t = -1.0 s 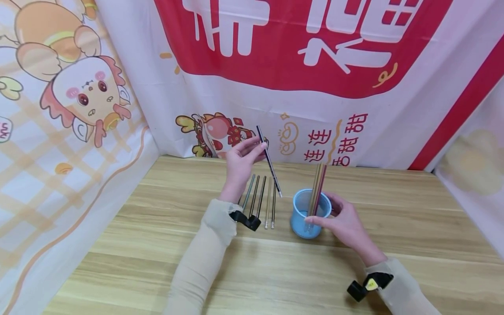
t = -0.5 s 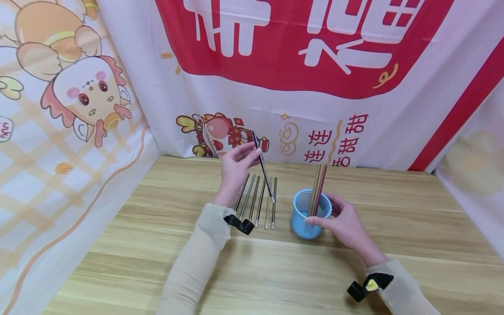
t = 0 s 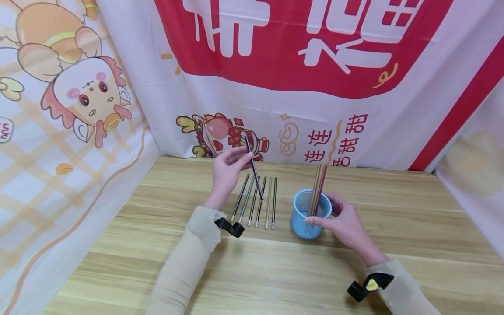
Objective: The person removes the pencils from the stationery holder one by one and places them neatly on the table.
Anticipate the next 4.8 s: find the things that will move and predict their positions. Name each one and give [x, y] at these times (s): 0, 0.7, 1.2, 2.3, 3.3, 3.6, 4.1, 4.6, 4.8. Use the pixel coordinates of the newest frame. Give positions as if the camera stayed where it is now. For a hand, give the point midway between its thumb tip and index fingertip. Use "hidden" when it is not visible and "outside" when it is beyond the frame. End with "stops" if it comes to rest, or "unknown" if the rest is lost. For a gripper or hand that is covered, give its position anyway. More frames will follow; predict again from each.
dark blue pencil: [254, 167] [247, 175] [242, 177] [230, 171] [233, 184] [233, 187] [231, 193] stops
left hand: [246, 151] [240, 158] [235, 159] [227, 150] [232, 163] [233, 168] [233, 175] [234, 180] [234, 180]

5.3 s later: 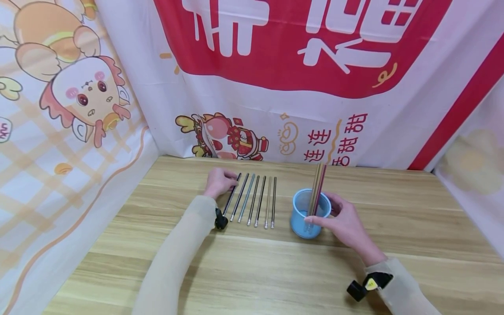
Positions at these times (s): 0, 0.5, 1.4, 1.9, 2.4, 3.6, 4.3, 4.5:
left hand: [234, 179] [233, 179] [233, 176] [236, 157] [251, 154] [295, 172] [305, 177] [307, 178]

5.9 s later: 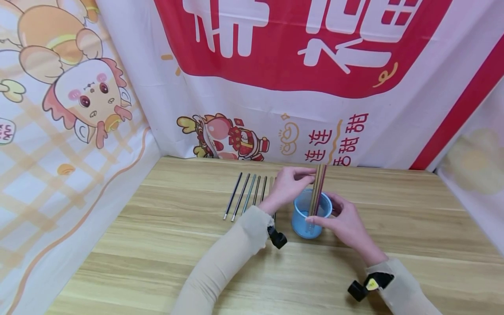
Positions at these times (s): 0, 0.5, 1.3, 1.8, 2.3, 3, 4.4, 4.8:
tan pencil: [314, 192] [314, 191] [300, 179] [289, 171] [272, 166] [252, 170] [222, 169] [219, 173]
left hand: [312, 174] [314, 173] [296, 154] [278, 142] [260, 138] [244, 147] [221, 146] [220, 152]

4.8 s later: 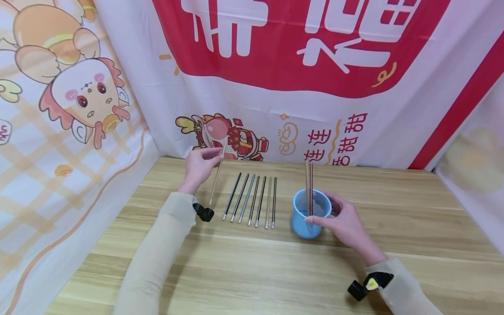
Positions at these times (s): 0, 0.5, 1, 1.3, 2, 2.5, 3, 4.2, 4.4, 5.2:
tan pencil: [218, 173] [219, 187] [223, 193] stops
tan pencil: [308, 192] [308, 192] [308, 192] [308, 192] [308, 192] [308, 192] [308, 192] [307, 193] [307, 193] [299, 182]
left hand: [219, 152] [222, 169] [226, 176] [228, 178] [227, 177] [235, 161] [273, 164] [304, 178] [304, 178] [293, 164]

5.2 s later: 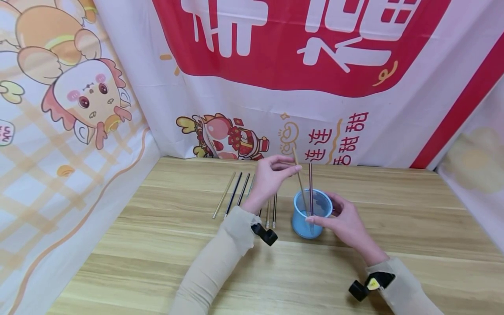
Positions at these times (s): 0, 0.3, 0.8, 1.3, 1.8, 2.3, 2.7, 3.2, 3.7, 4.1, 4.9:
tan pencil: [300, 181] [294, 173] [270, 157] [249, 160] [229, 165] [218, 164] [215, 171] [215, 183] [215, 192] stops
left hand: [293, 163] [284, 153] [259, 141] [238, 146] [222, 145] [218, 147] [218, 154] [217, 168] [218, 177] [219, 178] [228, 158]

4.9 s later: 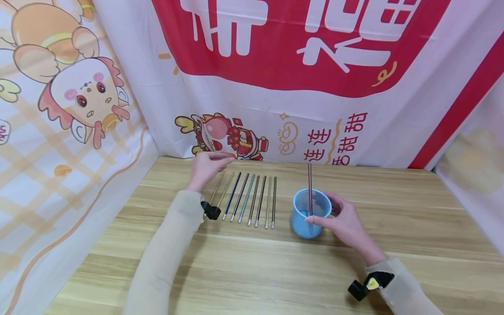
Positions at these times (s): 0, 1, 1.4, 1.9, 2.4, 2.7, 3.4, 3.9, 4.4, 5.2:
dark red pencil: [310, 193] [310, 193] [310, 193] [310, 194] [309, 191] [304, 183] [283, 162] [238, 150] [210, 151] [203, 171]
left hand: [227, 157] [293, 175] [307, 181] [308, 182] [305, 175] [298, 166] [274, 148] [231, 139] [204, 139] [203, 156]

